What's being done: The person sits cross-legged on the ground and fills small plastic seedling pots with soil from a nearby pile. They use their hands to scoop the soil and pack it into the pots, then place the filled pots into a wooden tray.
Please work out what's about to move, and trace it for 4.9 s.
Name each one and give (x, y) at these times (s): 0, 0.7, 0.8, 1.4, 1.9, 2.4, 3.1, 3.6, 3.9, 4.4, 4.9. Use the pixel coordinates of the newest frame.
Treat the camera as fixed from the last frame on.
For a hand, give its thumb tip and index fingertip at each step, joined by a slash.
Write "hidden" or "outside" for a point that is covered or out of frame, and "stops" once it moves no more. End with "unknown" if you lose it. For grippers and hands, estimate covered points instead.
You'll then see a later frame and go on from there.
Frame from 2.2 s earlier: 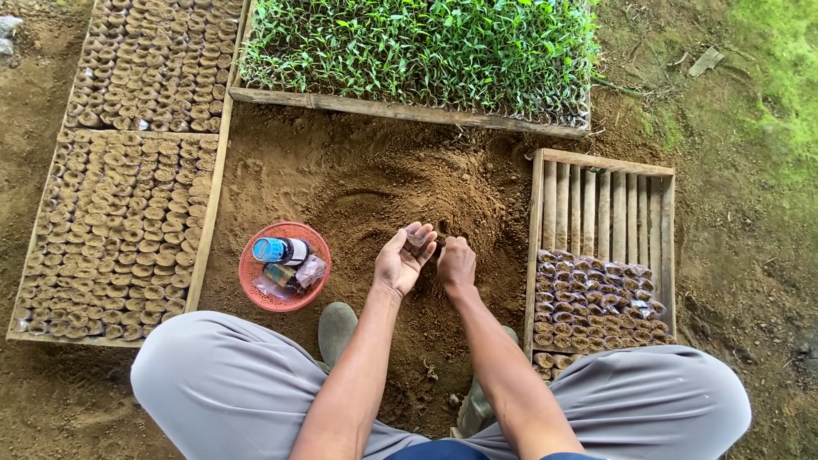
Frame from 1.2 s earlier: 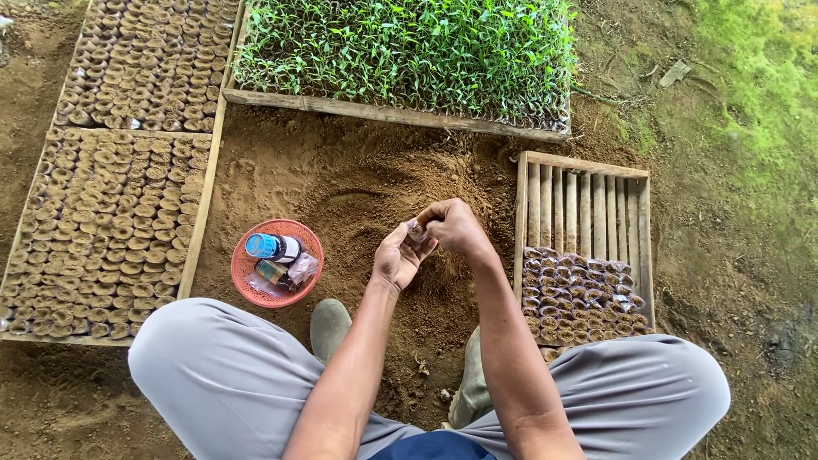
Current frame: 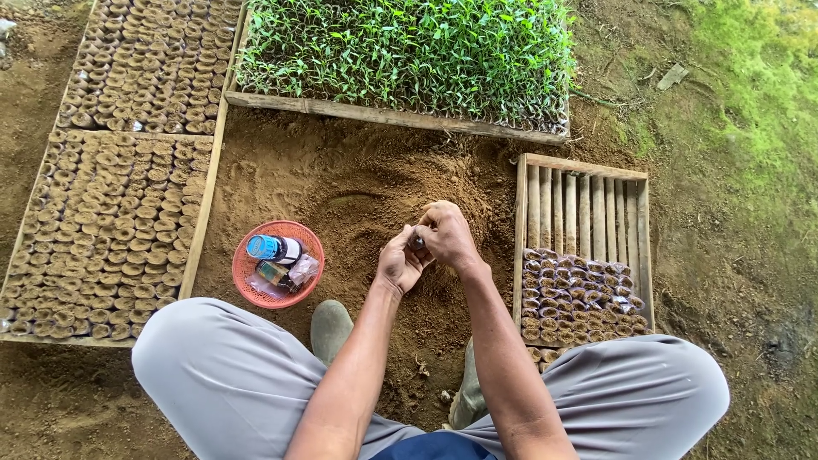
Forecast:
small plastic seedling pot: (417, 241) (406, 227) (407, 228) (412, 236) (413, 231) (406, 235) (411, 233) stops
right hand: (419, 233)/(422, 231) (412, 238)/(411, 233) (413, 236)/(412, 233) (416, 237)/(417, 238) (428, 230)/(426, 224) (436, 251)/(452, 239) (443, 229)/(444, 225) (420, 227)/(418, 220) (423, 228)/(414, 221) (425, 231)/(409, 221) (416, 241)/(413, 238)

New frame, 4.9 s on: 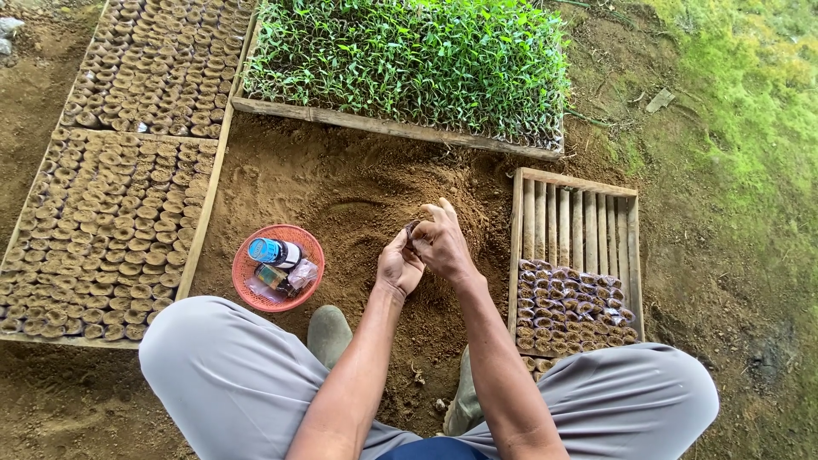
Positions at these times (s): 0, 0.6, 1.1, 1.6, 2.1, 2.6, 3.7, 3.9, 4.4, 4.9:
right hand: (417, 242)/(415, 239) (429, 240)/(407, 225) (439, 255)/(451, 244) (443, 254)/(442, 250) (419, 229)/(415, 222) (418, 230)/(405, 228) (413, 247)/(412, 238) (414, 239)/(413, 239) (422, 231)/(422, 233) (431, 241)/(419, 220)

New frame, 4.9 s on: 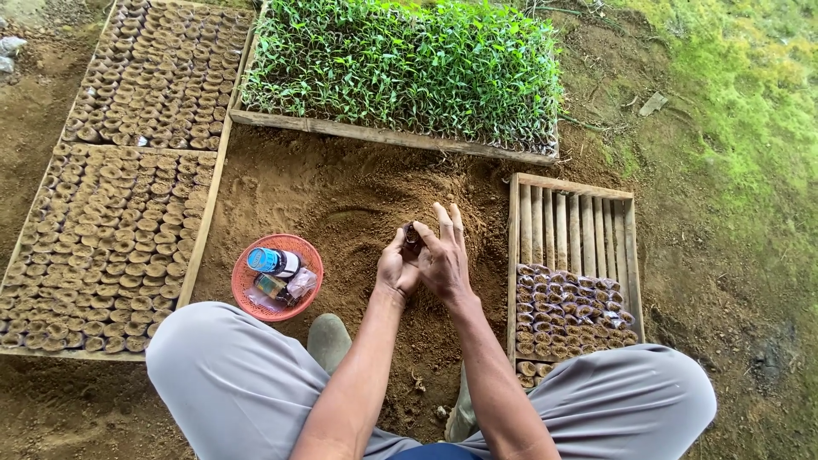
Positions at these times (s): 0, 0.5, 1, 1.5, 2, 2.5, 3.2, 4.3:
left hand: (396, 228)/(412, 225) (393, 228)/(410, 225) (386, 227)/(406, 223) (387, 225)/(407, 221) (392, 227)/(407, 224) (390, 227)/(409, 224) (393, 221)/(415, 219) (412, 226)/(429, 219)
right hand: (428, 246)/(416, 225) (433, 244)/(414, 222) (433, 270)/(443, 262) (447, 245)/(450, 241) (415, 232)/(409, 226) (420, 227)/(404, 219) (433, 253)/(409, 230) (423, 243)/(423, 235)

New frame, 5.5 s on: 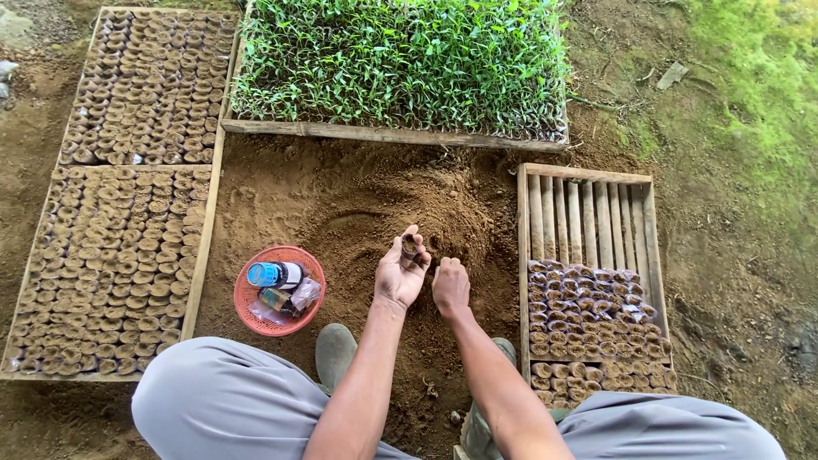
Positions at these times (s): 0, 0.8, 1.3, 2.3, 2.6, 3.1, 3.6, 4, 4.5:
small plastic seedling pot: (409, 247) (415, 250) (415, 250) (419, 247) (423, 252) (432, 257) (432, 259) (431, 260) (420, 255)
left hand: (394, 237)/(410, 228) (400, 238)/(415, 230) (401, 233)/(418, 229) (400, 236)/(419, 232) (407, 236)/(424, 234) (431, 265)/(429, 237) (452, 270)/(443, 251) (446, 270)/(437, 250) (431, 264)/(424, 243)
right hand: (439, 268)/(443, 269) (419, 246)/(415, 242) (418, 240)/(429, 230) (436, 240)/(437, 242) (429, 250)/(431, 249) (446, 255)/(441, 254) (442, 258)/(445, 261) (452, 246)/(455, 251) (439, 277)/(439, 280)

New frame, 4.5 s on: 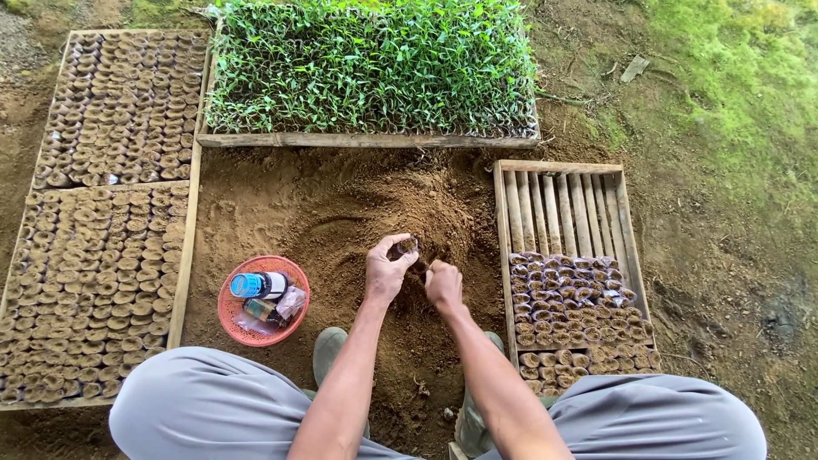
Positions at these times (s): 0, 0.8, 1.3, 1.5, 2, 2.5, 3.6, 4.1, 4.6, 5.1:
small plastic seedling pot: (406, 248) (408, 246) (417, 244) (418, 244) (423, 245) (501, 208) (571, 223) (566, 229) (563, 225) hidden
left hand: (417, 256)/(409, 236) (424, 252)/(419, 238) (431, 250)/(423, 234) (433, 248)/(424, 235) (437, 246)/(428, 236) (513, 216)/(512, 200) (553, 221)/(568, 214) (549, 229)/(567, 223) (547, 223)/(564, 216) (473, 230)/(479, 213)
right hand: (427, 272)/(428, 275) (413, 238)/(405, 239) (426, 241)/(425, 242) (429, 242)/(424, 242) (432, 243)/(428, 244) (519, 208)/(512, 207) (581, 223)/(574, 224) (574, 230)/(567, 229) (568, 226)/(564, 226) (510, 215)/(507, 214)

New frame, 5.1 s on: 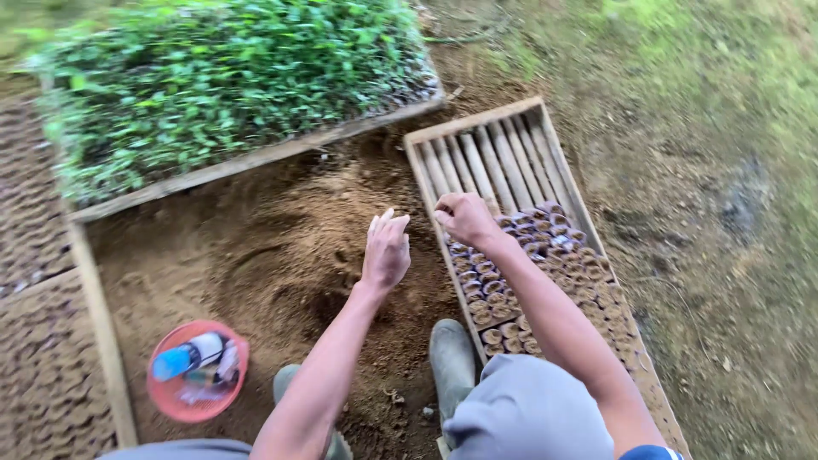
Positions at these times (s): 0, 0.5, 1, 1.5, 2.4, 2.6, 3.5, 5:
small empty plastic seedling pot: hidden hidden hidden hidden (183, 326) (191, 306) (330, 254) (315, 230)
bundle of clear plastic sleeves: (227, 362) (227, 362) (227, 362) (206, 348) (158, 317) (176, 303) (180, 312) (180, 312)
left hand: (402, 237)/(406, 216) (328, 307)/(328, 299) (258, 313)/(266, 314) (224, 333)/(233, 330) (182, 328)/(194, 322) (173, 307)/(181, 309) (326, 260)/(323, 251) (307, 223)/(316, 232)
right hand: (440, 216)/(437, 215) (351, 239)/(355, 238) (232, 209)/(237, 196) (188, 329)/(193, 324) (181, 296)/(182, 302) (204, 289)/(203, 294) (332, 249)/(332, 248) (311, 231)/(312, 229)

